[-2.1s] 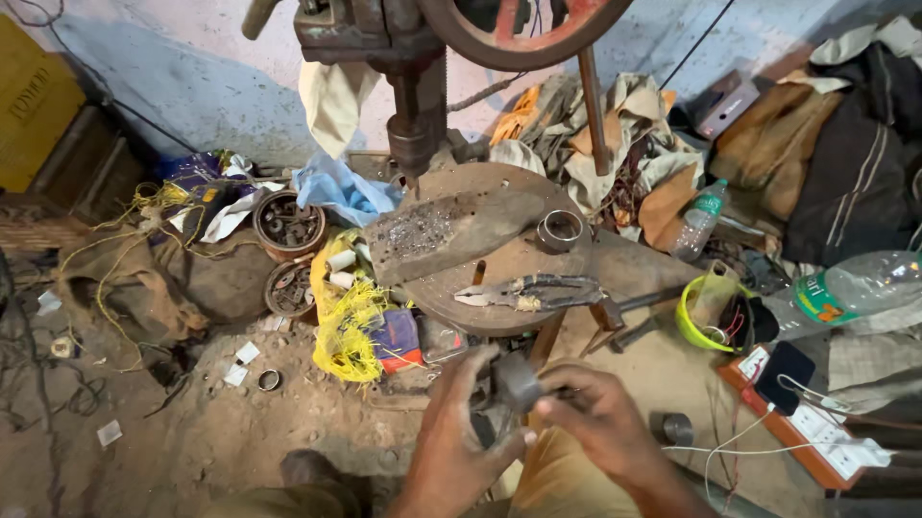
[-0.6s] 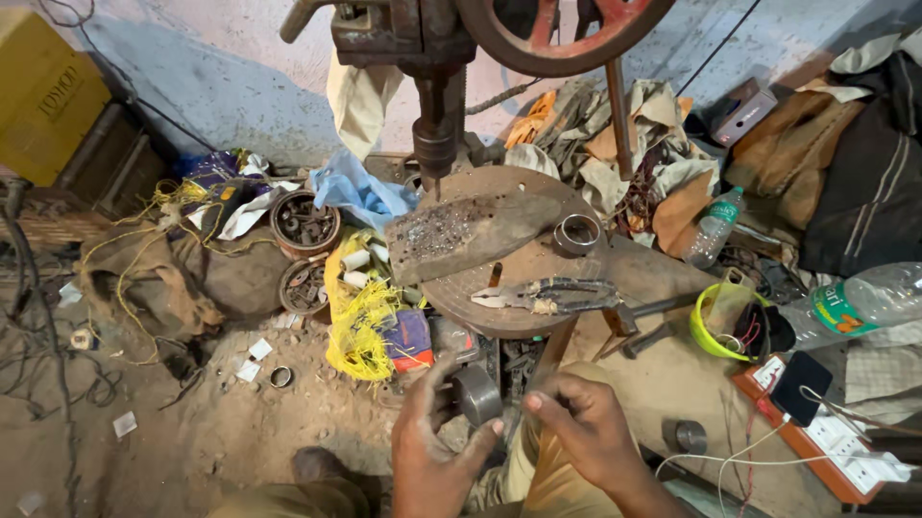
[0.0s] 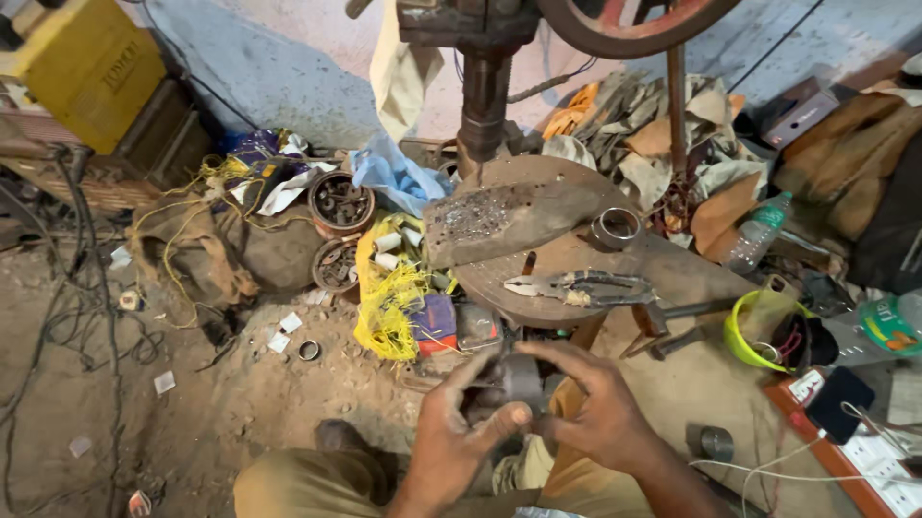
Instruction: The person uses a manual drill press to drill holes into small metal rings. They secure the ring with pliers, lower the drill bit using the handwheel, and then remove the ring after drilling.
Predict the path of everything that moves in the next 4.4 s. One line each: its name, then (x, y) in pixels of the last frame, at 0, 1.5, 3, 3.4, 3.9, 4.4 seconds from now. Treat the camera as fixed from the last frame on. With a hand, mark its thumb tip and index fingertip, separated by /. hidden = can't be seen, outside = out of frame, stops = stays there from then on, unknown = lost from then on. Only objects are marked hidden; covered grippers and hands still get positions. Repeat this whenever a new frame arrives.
wide metal ring: (520, 384) (523, 385) (511, 375) (481, 370) (449, 357) (446, 363)
pliers with taped handles: (576, 289) (576, 289) (576, 289) (558, 286) (569, 322) (515, 395)
left hand: (526, 409)/(508, 350) (521, 431)/(479, 340) (506, 408)/(500, 392) (476, 391)/(477, 377) (442, 383)/(446, 368) (436, 371)/(448, 360)
right hand: (529, 425)/(523, 347) (549, 420)/(526, 345) (572, 346)/(575, 284) (582, 320)/(559, 267) (568, 339)/(551, 336) (525, 428)/(509, 403)

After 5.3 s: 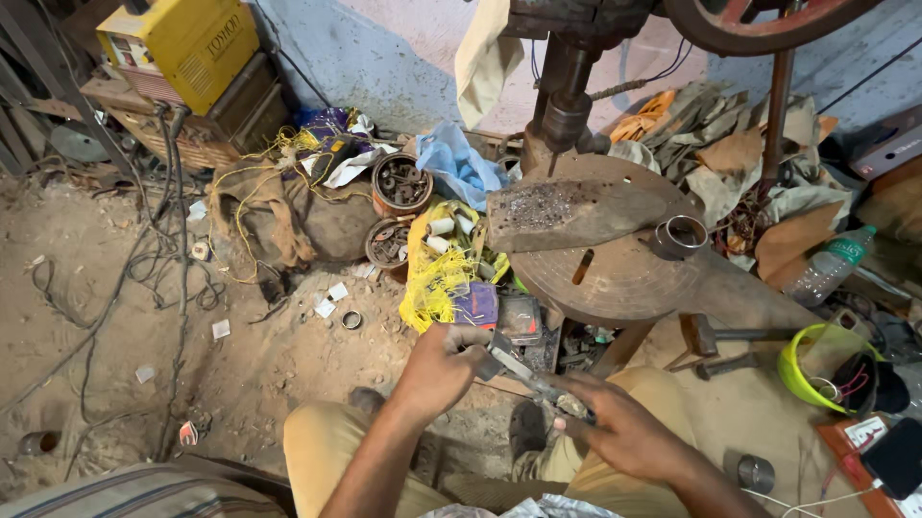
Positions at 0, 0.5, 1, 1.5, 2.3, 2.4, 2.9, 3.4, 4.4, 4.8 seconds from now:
wide metal ring: (493, 355) (492, 358) (509, 314) (570, 269) (547, 193) (541, 195) (542, 193) (543, 189) (540, 188) (548, 191)
pliers with taped handles: (545, 390) (545, 387) (554, 369) (531, 333) (494, 221) (494, 219) (491, 211) (491, 206) (492, 214) (508, 229)
drill press spoked feed lever: (781, 86) (781, 86) (781, 86) (781, 86) (781, 86) (781, 86) (781, 86) outside outside outside
left hand: (484, 351)/(496, 346) (483, 353)/(500, 346) (488, 358)/(466, 316) (504, 396)/(480, 330) (461, 256)/(455, 218) (461, 249)/(457, 210) (462, 239)/(458, 194) (458, 234)/(460, 190) (462, 246)/(458, 208) (473, 268)/(467, 223)
right hand: (556, 424)/(538, 375) (554, 423)/(537, 378) (568, 366)/(545, 371) (535, 338)/(518, 321) (770, 212)/(741, 192) (890, 111)/(871, 88) outside outside outside outside

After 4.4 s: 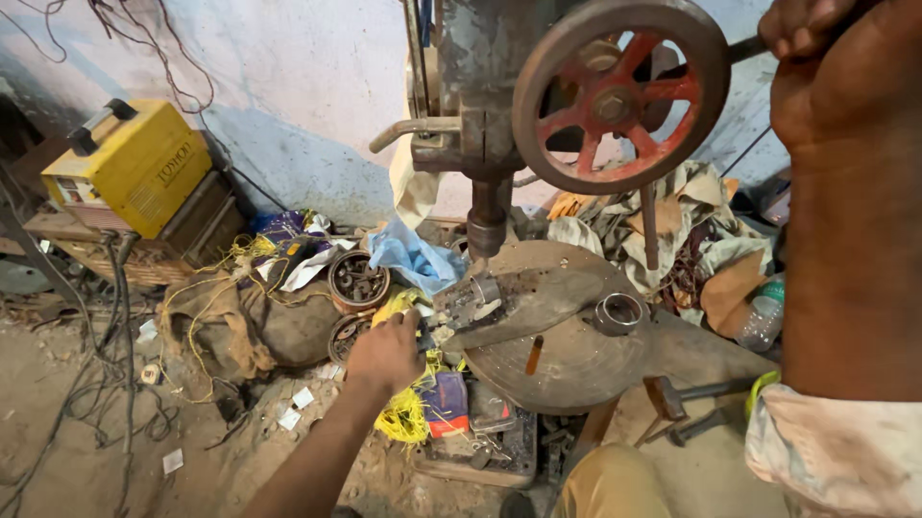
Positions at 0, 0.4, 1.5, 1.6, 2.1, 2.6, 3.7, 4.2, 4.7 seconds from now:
pliers with taped handles: (438, 328) (453, 340) (498, 354) (503, 351) (505, 349) (505, 344) stops
drill press spoked feed lever: (657, 81) (662, 75) (651, 81) (652, 79) (651, 72) (646, 72) (651, 88) (645, 98) (644, 100)
left hand: (417, 356)/(410, 318) (430, 376)/(420, 331) (513, 367)/(510, 358) (523, 361)/(524, 361) (522, 356)/(525, 358) (521, 353)/(525, 358) (516, 345)/(532, 346) (516, 350)/(533, 348) (516, 348)/(533, 355)
right hand: outside/(822, 29) outside/(848, 23) (717, 36)/outside (726, 34)/outside (716, 30)/outside (680, 13)/outside (869, 13)/(808, 27) (852, 90)/(796, 94) (848, 99)/(796, 89)

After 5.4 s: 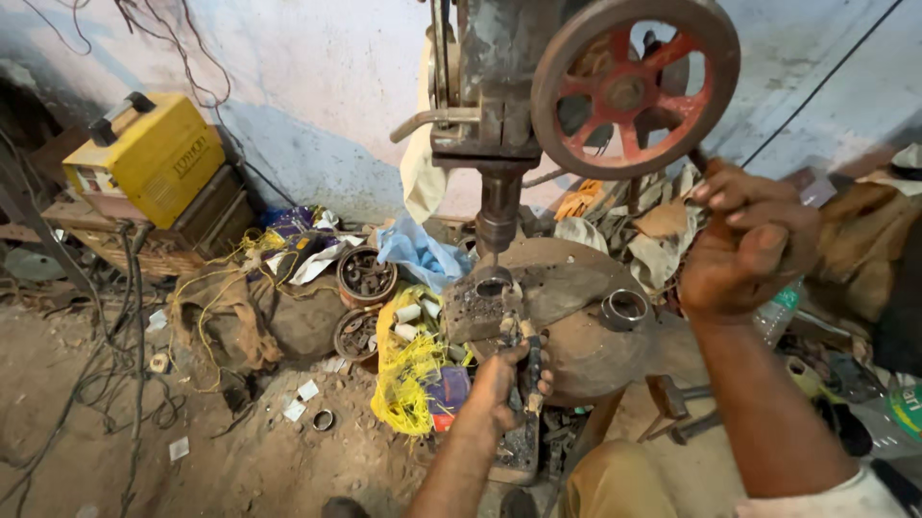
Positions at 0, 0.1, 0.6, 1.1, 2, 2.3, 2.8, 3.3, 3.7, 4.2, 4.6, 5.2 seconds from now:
drill press spoked feed lever: (655, 95) (652, 100) (662, 103) (657, 97) (655, 106) (655, 106) (655, 112) stops
right hand: (771, 231)/(740, 220) (772, 228)/(739, 217) (706, 163)/(706, 192) (678, 187)/(682, 157) (682, 184)/(668, 210) (664, 191)/(666, 202) (648, 207)/(694, 247) (638, 215)/(678, 215) (637, 214)/(671, 223) (640, 216)/(676, 214) (640, 213)/(657, 210) (643, 213)/(657, 210)

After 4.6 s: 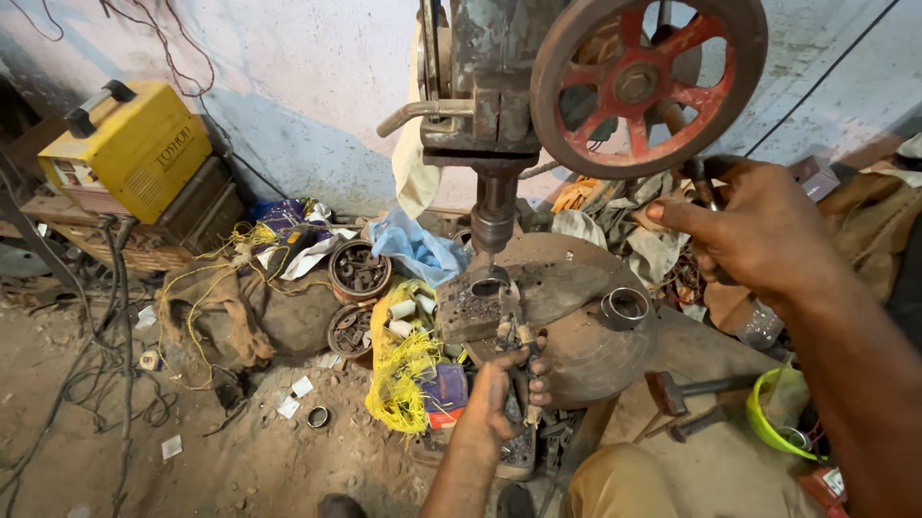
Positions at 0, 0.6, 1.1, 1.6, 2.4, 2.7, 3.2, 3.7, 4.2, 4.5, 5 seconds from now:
drill press spoked feed lever: (664, 104) (666, 103) (666, 103) (668, 103) (691, 94) (688, 95) (708, 49) (700, 58) (683, 82) stops
right hand: (652, 212)/(669, 209) (655, 213)/(670, 209) (652, 210)/(676, 223) (657, 213)/(685, 234) (670, 210)/(686, 198) (665, 209)/(685, 200) (671, 202)/(690, 182) (663, 206)/(683, 190) (656, 212)/(679, 202) (658, 213)/(683, 200) (655, 212)/(676, 195)

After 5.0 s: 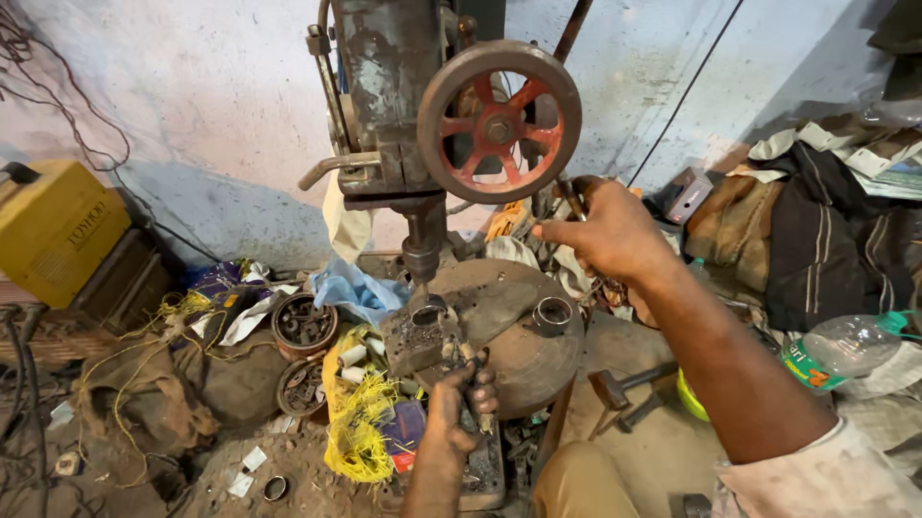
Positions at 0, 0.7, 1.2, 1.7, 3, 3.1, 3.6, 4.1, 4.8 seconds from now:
right hand: (537, 232)/(554, 216) (539, 233)/(560, 216) (538, 223)/(586, 197) (540, 236)/(571, 187) (542, 238)/(574, 207) (543, 237)/(572, 199) (546, 238)/(572, 200) (543, 241)/(573, 210) (541, 243)/(569, 194)

